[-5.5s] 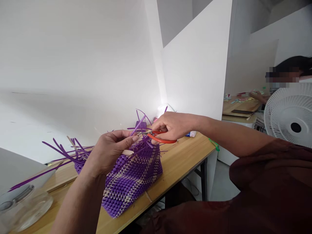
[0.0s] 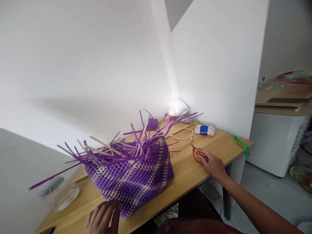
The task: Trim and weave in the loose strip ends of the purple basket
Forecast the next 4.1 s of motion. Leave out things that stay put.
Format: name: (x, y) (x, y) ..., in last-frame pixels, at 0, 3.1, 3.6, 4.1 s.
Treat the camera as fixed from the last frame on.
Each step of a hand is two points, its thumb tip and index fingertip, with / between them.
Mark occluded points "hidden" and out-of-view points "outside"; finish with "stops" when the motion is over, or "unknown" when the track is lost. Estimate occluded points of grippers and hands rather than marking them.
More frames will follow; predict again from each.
large purple and beige woven basket: (132, 172) hidden hidden (112, 158)
right hand: (200, 155)/(199, 152) (140, 166)/(138, 160) (186, 155)/(187, 159) (193, 162)/(197, 168)

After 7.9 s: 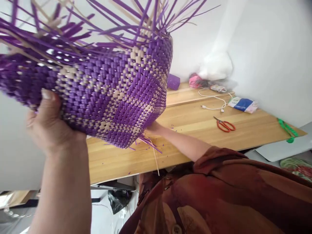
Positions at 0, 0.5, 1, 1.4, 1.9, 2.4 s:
large purple and beige woven basket: hidden (170, 99) (170, 105) (172, 106) stops
bunch of purple strip offcuts: (148, 143) (139, 142) (130, 142) (120, 141) (114, 133) (116, 132)

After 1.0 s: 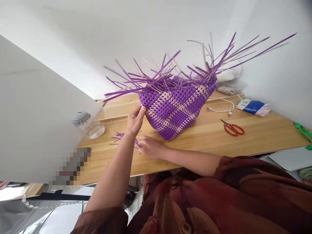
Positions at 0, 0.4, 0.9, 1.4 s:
bunch of purple strip offcuts: (135, 141) (126, 140) (120, 133) (122, 132)
left hand: (147, 105)/(149, 109) (159, 147)/(155, 134) (136, 135)/(138, 130) (127, 142)/(126, 144)

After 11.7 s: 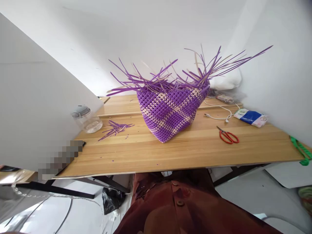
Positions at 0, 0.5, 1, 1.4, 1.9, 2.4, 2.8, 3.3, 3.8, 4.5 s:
large purple and beige woven basket: (170, 109) (170, 109) (174, 111) (170, 113) (166, 114) (169, 129) (170, 128) (173, 131) (172, 128) (169, 131)

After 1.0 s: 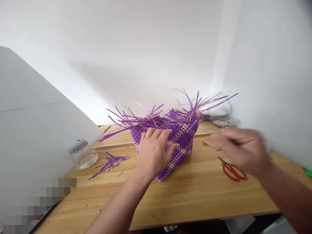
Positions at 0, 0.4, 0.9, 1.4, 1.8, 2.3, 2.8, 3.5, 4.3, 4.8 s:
large purple and beige woven basket: (168, 144) (165, 145) (161, 147) (164, 165) (163, 166) (167, 169) (164, 167) (161, 171) (160, 170) (162, 181)
left hand: (175, 143)/(172, 132) (176, 136)/(170, 122) (148, 151)/(131, 142) (141, 187)/(128, 156) (128, 184)/(122, 172) (171, 175)/(167, 159) (178, 168)/(179, 157) (179, 169)/(176, 159) (166, 181)/(170, 152) (156, 148)/(157, 149)

